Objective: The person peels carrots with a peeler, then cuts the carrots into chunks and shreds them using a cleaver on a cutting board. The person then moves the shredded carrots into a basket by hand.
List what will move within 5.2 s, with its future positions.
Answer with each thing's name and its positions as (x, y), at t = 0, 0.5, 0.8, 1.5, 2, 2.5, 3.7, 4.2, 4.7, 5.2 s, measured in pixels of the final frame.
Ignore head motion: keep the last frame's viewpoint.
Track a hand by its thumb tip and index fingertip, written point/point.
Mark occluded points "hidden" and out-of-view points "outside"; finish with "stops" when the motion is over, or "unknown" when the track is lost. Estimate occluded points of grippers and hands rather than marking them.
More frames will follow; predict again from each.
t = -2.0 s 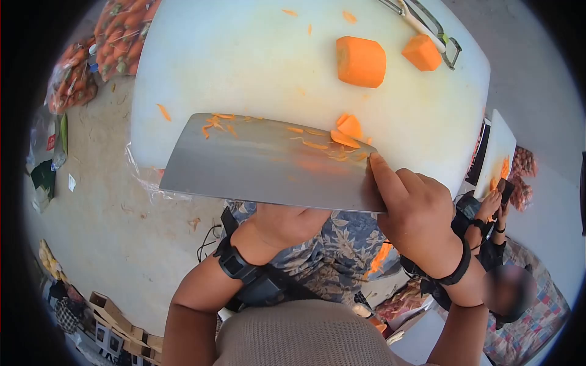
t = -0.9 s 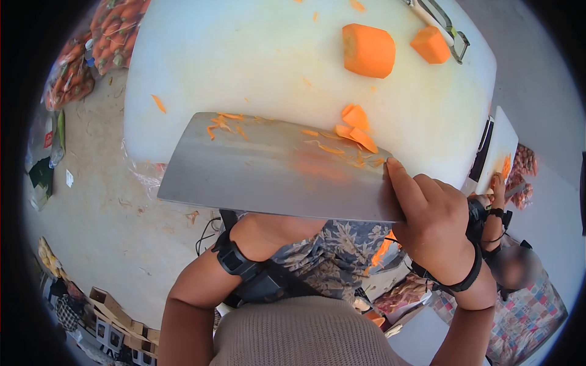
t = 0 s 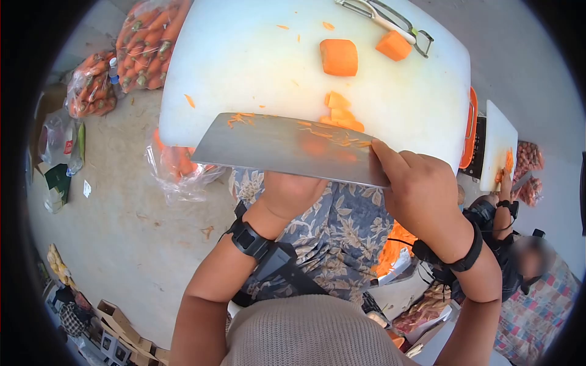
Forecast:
steel cleaver: (293, 149) (308, 156) (279, 144) (301, 164) (273, 146) (293, 161) (284, 131) (305, 128) (307, 155) (313, 163)
left hand: (326, 162)/(331, 146) (326, 170)/(332, 159) (329, 166)/(332, 146) (327, 178)/(331, 165) (328, 166)/(331, 148) (324, 173)/(329, 160) (331, 158)/(337, 147) (335, 157)/(336, 144) (326, 165)/(331, 154) (325, 171)/(329, 159)
right hand: (386, 174)/(383, 158) (409, 190)/(392, 152) (372, 158)/(365, 133) (412, 197)/(390, 149) (378, 164)/(357, 128) (409, 193)/(385, 147) (374, 164)/(375, 159) (391, 162)/(388, 156) (408, 191)/(394, 158) (412, 198)/(396, 158)

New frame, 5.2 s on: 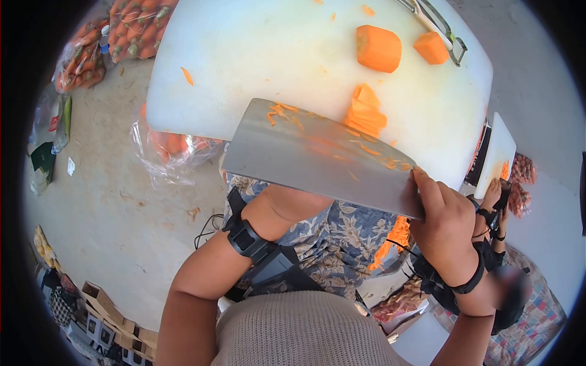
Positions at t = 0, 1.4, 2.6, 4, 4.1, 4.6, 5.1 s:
steel cleaver: (325, 159) (309, 155) (311, 155) (288, 116) (291, 117) (320, 145) (313, 142)
left hand: (339, 171)/(346, 159) (335, 173)/(343, 163) (335, 172)/(343, 161) (343, 157)/(354, 146) (344, 156)/(357, 146) (340, 160)/(346, 148) (341, 162)/(348, 149)
right hand: (423, 209)/(417, 168) (419, 207)/(410, 168) (419, 210)/(410, 172) (384, 165)/(387, 161) (388, 170)/(391, 166) (419, 204)/(414, 174) (416, 194)/(410, 170)

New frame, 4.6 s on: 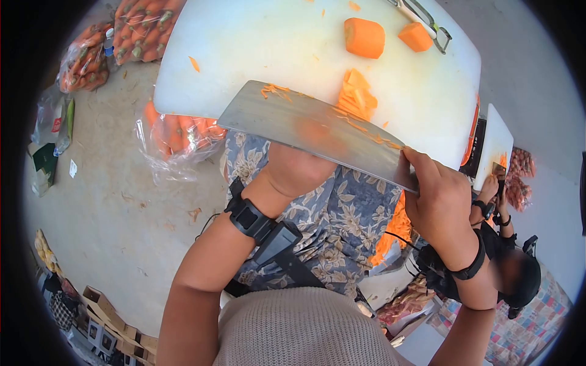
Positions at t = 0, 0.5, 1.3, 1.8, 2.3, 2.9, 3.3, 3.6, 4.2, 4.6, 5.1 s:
steel cleaver: (316, 130) (309, 128) (299, 134) (300, 131) (284, 92) (389, 75) (435, 91) stops
tapered carrot chunk: hidden hidden hidden hidden hidden (350, 123) (274, 55) (268, 43) stops
pile of thin carrot slices and shreds: (356, 95) (356, 95) (356, 95) (356, 95) (356, 95) (356, 95) (356, 95) (362, 94) (361, 95) (367, 99) (361, 107)
left hand: (335, 143)/(340, 130) (336, 145)/(342, 130) (334, 151)/(340, 140) (334, 151)/(340, 141) (345, 137)/(355, 127) (345, 141)/(353, 124) (278, 74)/(277, 52) (367, 103)/(357, 67) (383, 113)/(380, 92) (388, 113)/(385, 97) (385, 136)/(393, 101)
right hand: (417, 184)/(409, 151) (412, 173)/(404, 149) (413, 180)/(403, 152) (410, 170)/(403, 150) (382, 136)/(383, 132) (436, 156)/(441, 145) (445, 152)/(446, 148) (446, 152)/(446, 144) (447, 151)/(446, 143) (444, 149)/(446, 141) (448, 153)/(447, 143)

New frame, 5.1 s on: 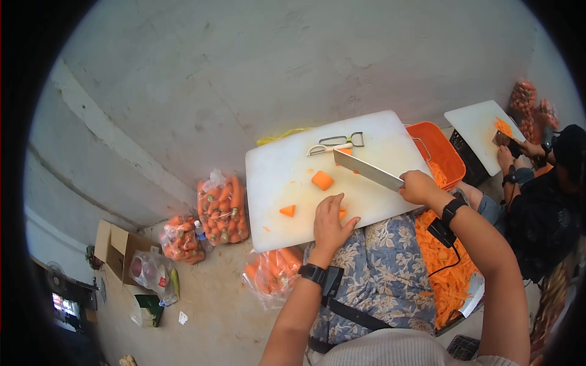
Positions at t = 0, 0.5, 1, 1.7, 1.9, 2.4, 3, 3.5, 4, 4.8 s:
left hand: (354, 216)/(342, 200) (335, 222)/(334, 205) (342, 224)/(329, 198) (338, 224)/(332, 213) (340, 227)/(330, 211) (334, 225)/(334, 202) (330, 213)/(331, 207) (330, 208)/(332, 201) (339, 225)/(331, 209) (324, 210)/(322, 199)

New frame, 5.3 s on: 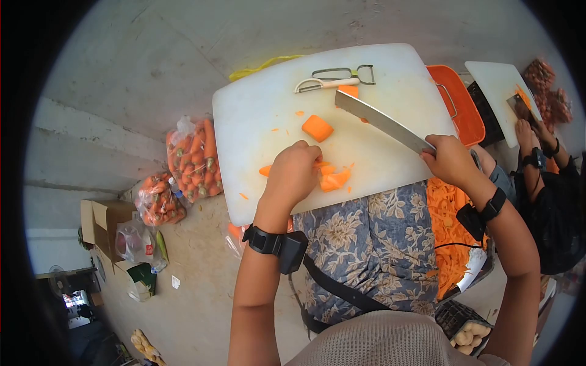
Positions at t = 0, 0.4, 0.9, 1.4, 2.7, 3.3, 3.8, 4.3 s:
steel cleaver: (384, 121) (382, 122) (382, 124) (370, 145) (343, 200) (315, 203) (328, 204) (305, 202)
left hand: (313, 166)/(314, 160) (314, 168)/(314, 165) (324, 192)/(316, 175) (332, 197)/(325, 185) (336, 198)/(329, 179) (333, 204)/(331, 191) (334, 206)/(328, 190) (331, 201)/(329, 192)
right hand: (426, 154)/(430, 152) (425, 156)/(429, 152) (424, 155)/(430, 153) (425, 170)/(418, 156) (410, 190)/(382, 172) (382, 191)/(363, 180) (397, 190)/(370, 177) (370, 187)/(361, 184)

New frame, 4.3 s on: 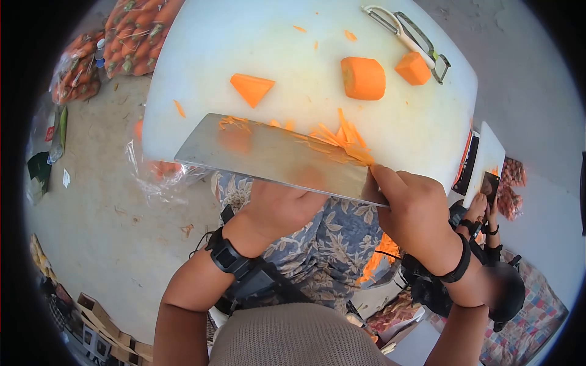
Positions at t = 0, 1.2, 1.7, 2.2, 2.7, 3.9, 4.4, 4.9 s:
steel cleaver: (279, 158) (304, 171) (284, 158) (296, 168) (287, 162) (293, 164) (298, 144) (381, 145)
left hand: (321, 180)/(331, 170) (318, 183)/(328, 169) (317, 183)/(329, 175) (318, 182)/(329, 169) (314, 184)/(326, 174) (314, 185)/(326, 173) (322, 177)/(333, 166) (282, 160)/(281, 151)
right hand: (385, 195)/(381, 188) (409, 219)/(395, 194) (385, 196)/(384, 191) (401, 213)/(396, 202) (390, 202)/(387, 195) (397, 213)/(394, 209) (376, 196)/(378, 186) (408, 226)/(410, 219)

